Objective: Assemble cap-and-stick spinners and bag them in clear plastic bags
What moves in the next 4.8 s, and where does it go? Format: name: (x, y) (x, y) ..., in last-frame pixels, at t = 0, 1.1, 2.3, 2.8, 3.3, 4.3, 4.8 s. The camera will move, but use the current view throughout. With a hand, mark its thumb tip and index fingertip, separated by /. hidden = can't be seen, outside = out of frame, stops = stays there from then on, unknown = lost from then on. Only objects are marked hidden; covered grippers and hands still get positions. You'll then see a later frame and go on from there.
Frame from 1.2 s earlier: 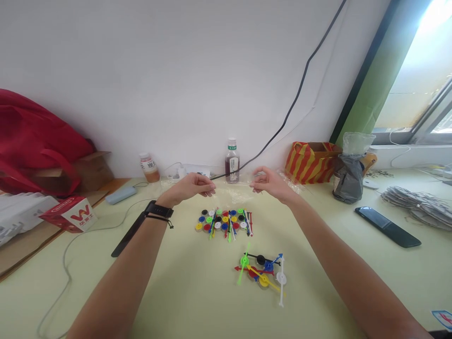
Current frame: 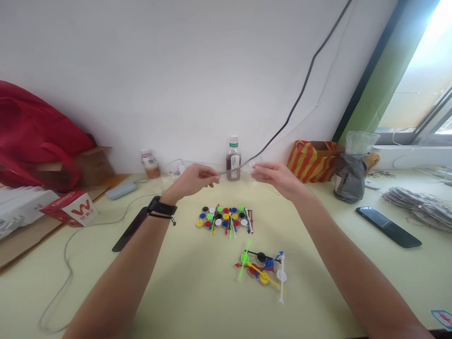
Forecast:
clear plastic bag: (237, 175) (240, 185) (225, 183) (232, 190) (234, 190) (236, 189) (233, 192)
green spinner: (245, 257) (245, 257) (243, 252) (248, 198) (240, 182) (239, 184) (231, 198)
left hand: (221, 181)/(221, 181) (250, 210)/(254, 170) (226, 188)/(231, 179) (226, 203)/(229, 183) (234, 203)/(236, 175) (230, 198)/(242, 187) (231, 197)/(245, 188)
right hand: (255, 168)/(253, 169) (266, 160)/(239, 183) (252, 253)/(242, 255) (251, 191)/(250, 192) (245, 177)/(250, 178) (253, 181)/(252, 183) (249, 181)/(249, 186)

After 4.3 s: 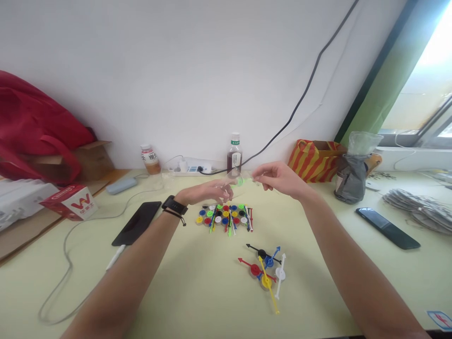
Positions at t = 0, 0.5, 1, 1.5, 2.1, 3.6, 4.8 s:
clear plastic bag: (237, 186) (233, 189) (226, 186) (226, 188) (231, 195) (225, 186) (241, 190)
green spinner: (240, 182) (232, 196) (222, 187) (222, 190) (226, 201) (223, 187) hidden
black spinner: (261, 253) (261, 253) (261, 253) (261, 238) (259, 173) hidden (232, 189)
red spinner: (254, 270) (254, 270) (254, 270) (254, 270) (254, 270) (255, 268) (261, 184)
left hand: (231, 196)/(243, 184) (232, 195)/(246, 186) (220, 178)/(235, 175) (223, 179)/(237, 181) (234, 195)/(244, 193) (227, 180)/(228, 183) (238, 197)/(238, 198)
right hand: (254, 178)/(253, 181) (251, 179)/(250, 184) (248, 200)/(253, 201) (260, 232)/(257, 235) (265, 167)/(269, 166) (254, 281)/(250, 262) (258, 181)/(263, 180)

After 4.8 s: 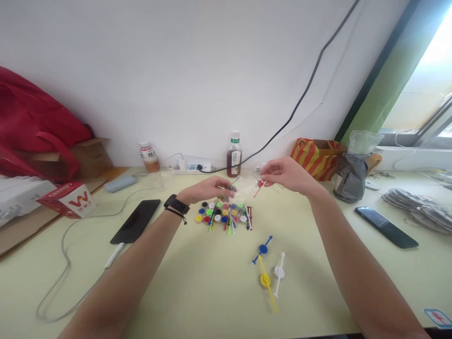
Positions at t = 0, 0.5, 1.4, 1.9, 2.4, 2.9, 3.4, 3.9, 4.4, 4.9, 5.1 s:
clear plastic bag: (240, 188) (242, 189) (244, 192) (240, 184) (235, 181) (236, 188) (244, 192) (247, 194) (247, 189) stops
black spinner: (232, 187) (232, 185) (235, 187) (228, 180) (230, 183) (231, 185) (239, 191) (242, 195) (238, 188) stops
red spinner: (261, 183) (252, 189) (253, 198) (244, 193) (239, 181) (241, 197) (249, 205) (252, 205) (253, 196) (251, 197) (250, 199)
blue spinner: (263, 250) (263, 250) (263, 250) (263, 250) (263, 248) (262, 229) (268, 179) (268, 171) (247, 186) (245, 189) (244, 193)
left hand: (237, 196)/(237, 196) (237, 193)/(237, 194) (239, 197)/(239, 196) (232, 182)/(234, 183) (235, 170)/(237, 174) (246, 193)/(245, 184) (255, 202)/(256, 189) (258, 206)/(257, 190) (257, 195)/(254, 182) (255, 197)/(253, 182) (256, 201)/(254, 184)
right hand: (258, 180)/(263, 178) (254, 185)/(256, 186) (256, 192)/(256, 192) (267, 177)/(272, 183) (263, 255)/(258, 253) (262, 234)/(259, 233) (273, 168)/(276, 173) (274, 168)/(271, 171) (255, 168)/(254, 177) (255, 179)/(250, 169) (255, 180)/(258, 183)

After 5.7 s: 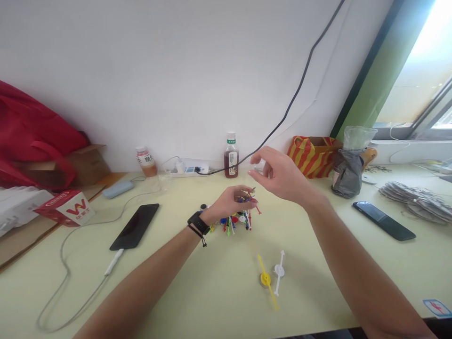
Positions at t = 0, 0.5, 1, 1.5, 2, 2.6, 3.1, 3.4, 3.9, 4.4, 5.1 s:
clear plastic bag: (246, 196) (238, 219) (244, 229) (241, 224) (238, 224) (240, 226) (239, 227) (239, 228) (234, 226) (234, 235) (237, 244)
green spinner: hidden hidden (242, 239) hidden hidden hidden hidden hidden hidden (231, 248) (234, 256)
black spinner: (242, 198) (235, 220) hidden hidden hidden hidden hidden hidden hidden hidden hidden
red spinner: (253, 202) (245, 226) (252, 237) (249, 230) (248, 230) (249, 232) (247, 235) (249, 235) (248, 235) (243, 243) (246, 250)
blue spinner: (244, 200) (232, 227) (234, 240) (234, 236) (231, 236) (233, 237) (232, 238) (232, 239) (228, 242) (224, 245) (228, 252)
white spinner: (280, 270) (280, 270) (289, 240) (256, 191) (231, 227) (234, 234) (231, 239) (231, 239) (225, 238) (223, 243) (227, 251)
yellow spinner: (265, 280) (265, 280) (265, 280) (265, 280) (265, 280) (267, 264) (242, 189) (239, 215) (237, 227) (234, 235) (237, 241)
left hand: (256, 203)/(254, 191) (250, 233)/(248, 220) (256, 251)/(254, 239) (253, 244)/(248, 221) (251, 242)/(250, 229) (252, 247)/(247, 220) (252, 242)/(253, 235) (254, 243)/(250, 237) (252, 238)/(251, 230) (240, 220)/(240, 224) (229, 226)/(234, 220)
right hand: (253, 173)/(254, 171) (270, 293)/(261, 264) (286, 249)/(279, 256) (266, 176)/(259, 173) (244, 200)/(240, 205) (265, 266)/(270, 280) (245, 192)/(247, 194) (250, 211)/(255, 216) (245, 217)/(243, 211) (249, 218)/(252, 230) (251, 216)/(252, 224)

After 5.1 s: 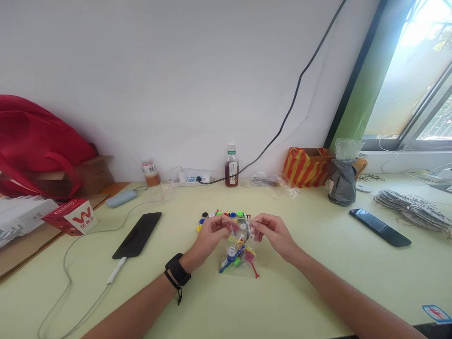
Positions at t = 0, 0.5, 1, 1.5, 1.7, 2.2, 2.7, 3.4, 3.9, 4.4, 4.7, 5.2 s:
clear plastic bag: (239, 250) (242, 253) (239, 249) (241, 250) (241, 250) (244, 251) (244, 248) (243, 245) (242, 246) (242, 242) (242, 244) (242, 239)
green spinner: (237, 262) (240, 266) (237, 264) (240, 263) (239, 265) (244, 265) (244, 261) (243, 256) (241, 257) (241, 252) (242, 253) (242, 248)
red spinner: (249, 256) (252, 259) (249, 257) (251, 258) (250, 259) (254, 258) (255, 254) (253, 250) (252, 251) (251, 245) (252, 248) (251, 240)
blue spinner: (231, 258) (233, 264) (231, 259) (233, 260) (233, 263) (237, 263) (237, 258) (236, 253) (234, 254) (235, 249) (235, 250) (236, 245)
white spinner: (232, 252) (233, 256) (231, 253) (233, 254) (233, 255) (236, 256) (237, 251) (236, 247) (235, 247) (236, 243) (235, 244) (236, 240)
yellow spinner: (239, 247) (241, 250) (239, 247) (241, 247) (240, 249) (242, 249) (243, 244) (245, 245) (243, 243) (241, 237) (242, 239) (241, 233)
left hand: (232, 233)/(236, 227) (234, 229)/(236, 228) (227, 217)/(232, 219) (236, 226)/(234, 214) (238, 225)/(238, 225) (237, 226)/(238, 224) (235, 225)/(236, 223) (235, 225)/(235, 223) (238, 226)/(237, 225) (235, 226)/(235, 222) (237, 226)/(236, 227) (234, 226)/(235, 223)
right hand: (253, 222)/(253, 230) (253, 222)/(252, 228) (256, 222)/(251, 223) (252, 222)/(252, 219) (251, 223)/(250, 219) (253, 224)/(250, 222) stops

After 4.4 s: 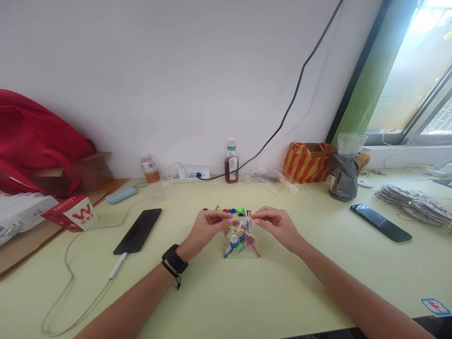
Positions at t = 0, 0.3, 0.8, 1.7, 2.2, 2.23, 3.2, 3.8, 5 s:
clear plastic bag: (241, 238) (241, 240) (241, 235) (241, 256) (285, 204) (290, 201) (300, 213) stops
green spinner: (240, 248) (241, 249) (241, 244) (239, 264) (284, 208) (284, 208) hidden hidden hidden
red spinner: (250, 241) (251, 244) (250, 236) (252, 258) (293, 212) (297, 208) (308, 217) stops
blue spinner: (234, 245) (234, 246) (235, 241) (233, 260) (278, 205) (284, 202) (294, 212) stops
white spinner: (234, 239) (234, 240) (235, 236) (234, 252) hidden hidden hidden hidden hidden
yellow spinner: (240, 233) (241, 235) (240, 229) (241, 246) (285, 204) (289, 199) (303, 212) stops
left hand: (234, 222)/(233, 219) (236, 222)/(235, 223) (233, 222)/(234, 219) (242, 232)/(242, 238) (219, 210)/(219, 207) (218, 211)/(219, 205) (224, 215)/(226, 202) (227, 224)/(227, 203) (228, 226)/(228, 225)
right hand: (255, 221)/(250, 219) (251, 220)/(250, 220) (257, 219)/(252, 220) (246, 234)/(249, 241) (287, 199)/(287, 203) (289, 197)/(290, 202) (226, 213)/(227, 202) (242, 219)/(240, 204) (242, 221)/(239, 220)

